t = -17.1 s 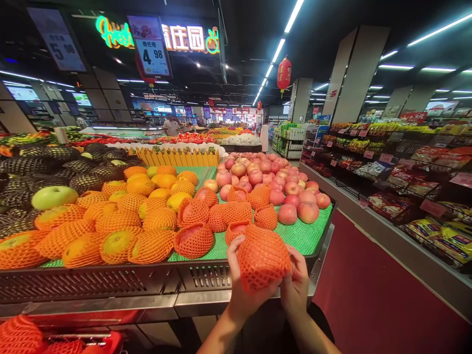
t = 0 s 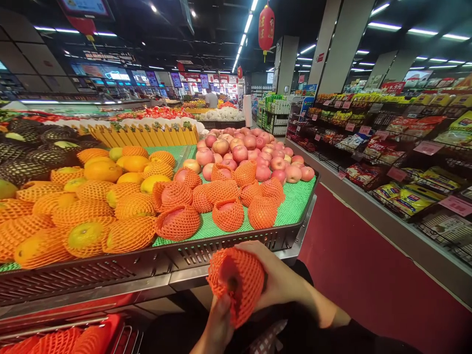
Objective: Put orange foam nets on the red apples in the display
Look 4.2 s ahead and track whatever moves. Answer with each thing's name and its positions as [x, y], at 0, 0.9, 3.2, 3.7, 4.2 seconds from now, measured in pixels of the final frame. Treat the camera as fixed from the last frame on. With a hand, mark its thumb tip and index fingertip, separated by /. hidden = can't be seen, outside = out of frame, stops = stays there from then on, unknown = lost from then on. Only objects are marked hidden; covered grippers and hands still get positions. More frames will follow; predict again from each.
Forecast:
red apple: [234, 281] [229, 278] [201, 170] stops
orange foam net: [240, 281] [228, 280] [199, 173] stops
orange foam net: hidden hidden hidden [285, 278] [273, 253]
left hand: [226, 292]/[235, 278] [210, 292]/[216, 271] unknown
right hand: [243, 326]/[237, 246] [247, 290]/[243, 254] [193, 228]/[177, 207] [291, 274]/[296, 264] [292, 247]/[298, 247]

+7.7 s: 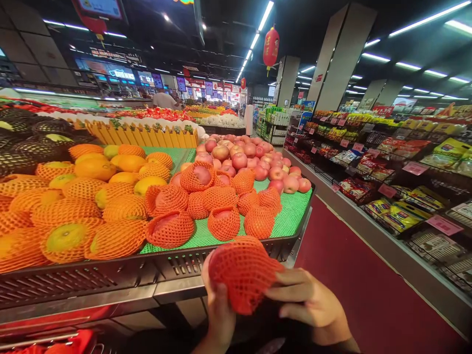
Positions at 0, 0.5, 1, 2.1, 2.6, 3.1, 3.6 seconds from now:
orange foam net: [246, 273] [248, 299] [253, 288] [256, 280] [263, 272] [259, 280] [245, 285]
red apple: [225, 267] [232, 273] [240, 280] [260, 286] [266, 277] [255, 285] [245, 290]
right hand: [281, 317]/[265, 304] [266, 294]/[266, 272] [268, 262]/[263, 266] [278, 290]/[254, 274] [288, 265]/[256, 261] [283, 267]/[252, 274] [256, 281]/[253, 281]

